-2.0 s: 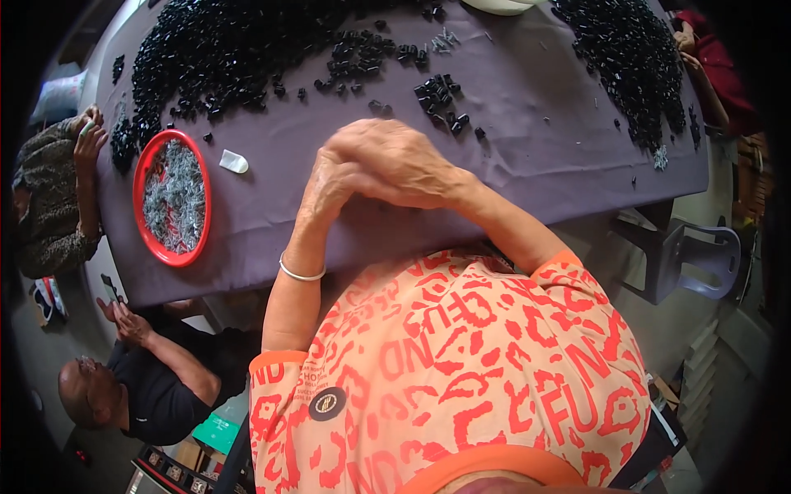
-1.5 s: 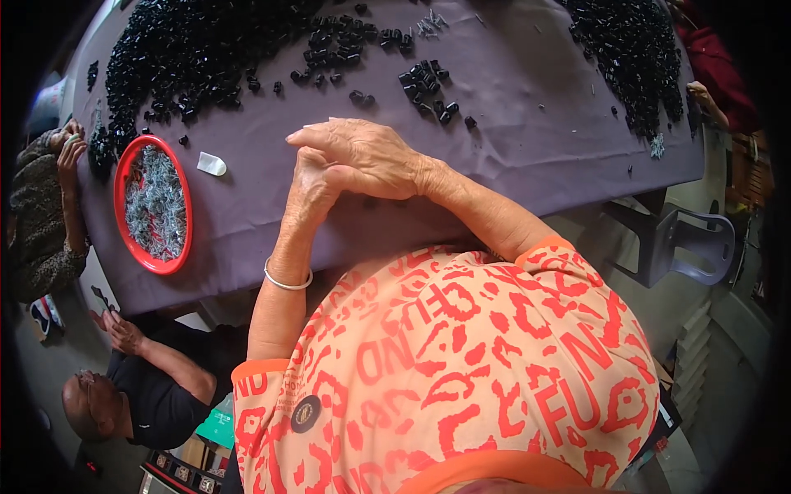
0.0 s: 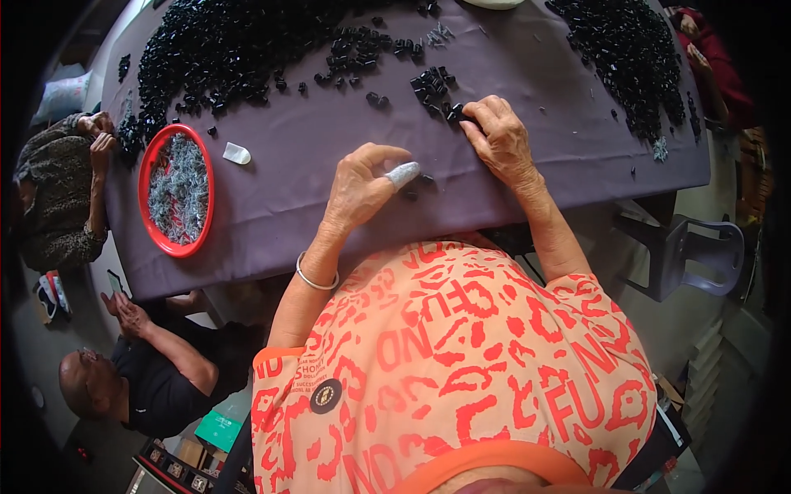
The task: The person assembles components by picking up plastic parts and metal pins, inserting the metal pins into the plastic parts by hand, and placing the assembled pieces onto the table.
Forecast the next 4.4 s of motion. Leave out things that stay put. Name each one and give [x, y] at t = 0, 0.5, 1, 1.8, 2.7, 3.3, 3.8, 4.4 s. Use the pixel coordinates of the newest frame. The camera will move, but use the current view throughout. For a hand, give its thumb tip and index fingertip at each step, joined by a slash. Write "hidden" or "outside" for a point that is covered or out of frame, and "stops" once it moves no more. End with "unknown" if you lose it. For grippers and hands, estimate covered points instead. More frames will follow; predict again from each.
left hand: [406, 170]/[402, 159] [370, 120]/[365, 99] [386, 114]/[387, 98] [371, 130]/[367, 110] [383, 122]/[376, 110] [356, 120]/[351, 105] [361, 122]/[352, 104] [354, 126]/[352, 112]
right hand: [466, 125]/[467, 113] [442, 116]/[441, 102] [429, 101]/[421, 88] [406, 78]/[400, 67] [438, 46]/[439, 42] [460, 48]/[464, 42] [480, 96]/[480, 90] [482, 101]/[484, 95]

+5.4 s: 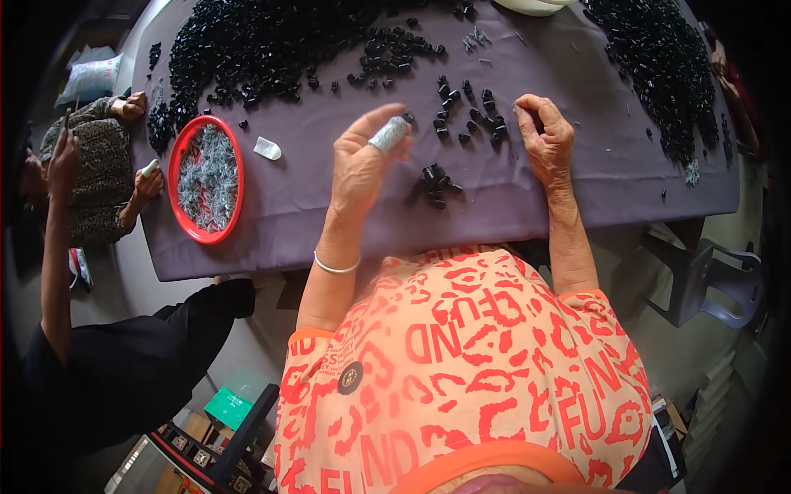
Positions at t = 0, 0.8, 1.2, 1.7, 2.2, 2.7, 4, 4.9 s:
small black plastic part: hidden [429, 157] [428, 170] [425, 172] [386, 160] [405, 154] [421, 163] [406, 145]
small metal pin: hidden [438, 160] [432, 172] [410, 163] [390, 155] [411, 152] hidden hidden
small black plastic part: hidden [406, 118] [406, 118] [406, 118] [410, 112] [435, 143] [427, 161] [410, 143]
left hand: [397, 123]/[400, 120] [405, 162]/[416, 148] [419, 175]/[419, 163] [414, 175]/[419, 165] [364, 167]/[370, 156] [381, 161]/[391, 147] [408, 171]/[411, 157] [392, 148]/[393, 131]
right hand: [519, 108]/[521, 102] [449, 162]/[447, 153] [442, 174]/[438, 167] [435, 171]/[435, 167] [414, 118]/[415, 106] [442, 148]/[437, 134] [437, 169]/[432, 154] [415, 142]/[403, 130]

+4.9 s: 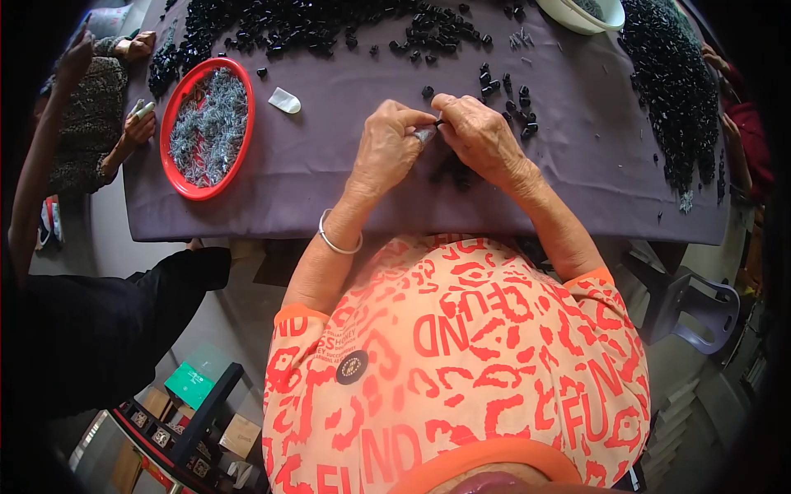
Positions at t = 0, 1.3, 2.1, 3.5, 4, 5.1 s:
small black plastic part: hidden [489, 68] [485, 75] hidden [447, 124] [454, 153]
small metal pin: hidden hidden hidden hidden [477, 117] [456, 151]
left hand: [420, 124]/[423, 107] [429, 135]/[427, 132] [448, 124]/[447, 112] [414, 133]/[417, 127] [431, 131]/[439, 123] [444, 159]/[448, 153]
right hand: [447, 121]/[440, 107] [402, 138]/[388, 96] [489, 85]/[488, 75] [521, 61]/[524, 57] [487, 124]/[484, 111] [460, 161]/[466, 155]

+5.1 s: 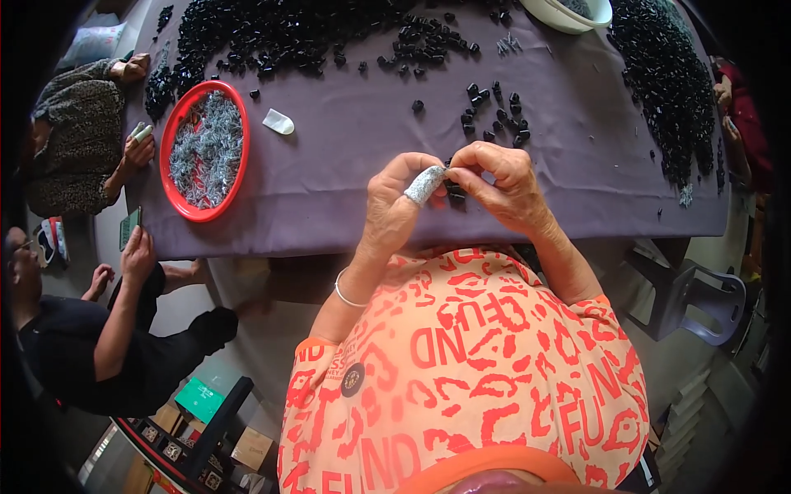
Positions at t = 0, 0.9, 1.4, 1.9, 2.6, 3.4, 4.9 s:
small black plastic part: [445, 167] [399, 152] [428, 154] [439, 156] [441, 156] [460, 158] [448, 158]
small metal pin: [447, 164] [409, 149] [437, 152] [445, 154] [446, 156] [469, 156] hidden
small black plastic part: [418, 106] [433, 116] [473, 135] [484, 132] [489, 136] [487, 152] [454, 155]
left hand: [436, 173]/[440, 167] [391, 156]/[398, 150] [415, 154]/[423, 151] [426, 158]/[434, 153] [428, 161]/[435, 155] [446, 157]/[452, 152] [439, 168]/[439, 157]
right hand: [452, 174]/[457, 167] [435, 124]/[433, 110] [490, 129]/[476, 122] [499, 132]/[481, 116] [487, 141]/[482, 122] [491, 164]/[488, 140] [463, 164]/[459, 150]

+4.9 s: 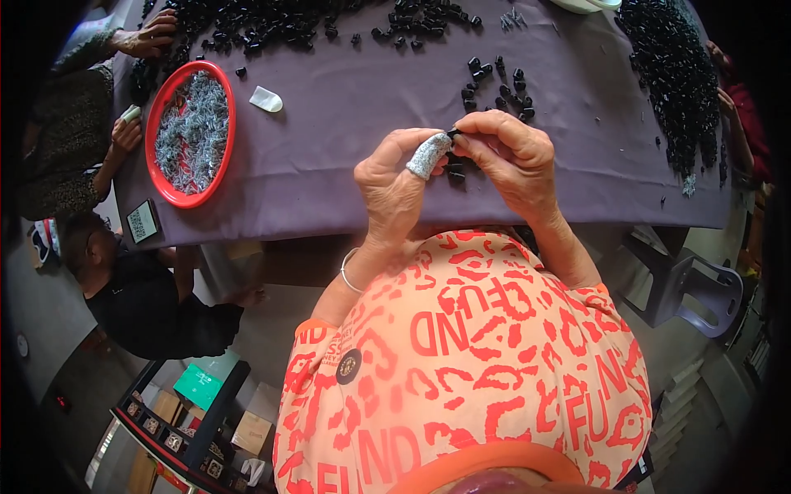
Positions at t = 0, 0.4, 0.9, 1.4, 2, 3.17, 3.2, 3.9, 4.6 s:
small black plastic part: [449, 135] [422, 118] hidden hidden hidden hidden hidden hidden hidden
small black plastic part: [455, 132] [426, 115] hidden hidden hidden hidden hidden hidden hidden
left hand: [438, 145]/[438, 134] [415, 123]/[415, 108] [417, 116]/[423, 111] [409, 120]/[416, 118] [385, 123]/[382, 101] [401, 116]/[406, 110] [401, 117]/[405, 109] [404, 115]/[405, 110] [392, 126]/[387, 113]
right hand: [464, 141]/[460, 127] [437, 116]/[431, 105] [428, 118]/[416, 97] [421, 125]/[404, 102] [351, 137]/[336, 98] [420, 125]/[417, 110] [417, 125]/[416, 111] [422, 121]/[416, 109] [345, 136]/[333, 113]

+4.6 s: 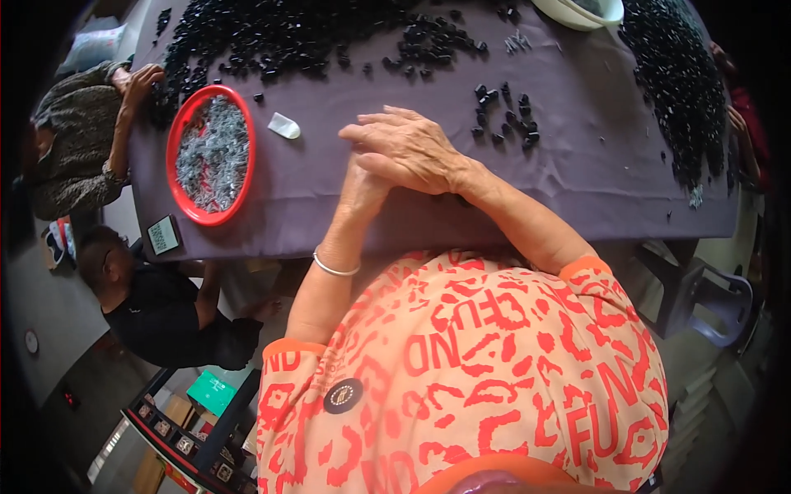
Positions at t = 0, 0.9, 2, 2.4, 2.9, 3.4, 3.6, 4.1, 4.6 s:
small black plastic part: hidden hidden [438, 151] [440, 160] [442, 146] [444, 132] [445, 125] hidden hidden
small black plastic part: hidden hidden [438, 151] [440, 160] [442, 146] [444, 132] [445, 125] hidden hidden
left hand: [406, 152]/[402, 138] [422, 138]/[425, 136] [422, 145]/[435, 139] [419, 147]/[432, 143] [404, 126]/[444, 147] [388, 106]/[430, 128] [367, 112]/[396, 108] [420, 162]/[421, 149] [478, 180]/[477, 162]
right hand: [362, 163]/[350, 139] [409, 121]/[400, 105] [440, 167]/[433, 135] [439, 175]/[434, 142] [428, 176]/[427, 163] [422, 166]/[418, 150] [438, 147]/[428, 120] [520, 130]/[519, 117] [484, 118]/[482, 108]

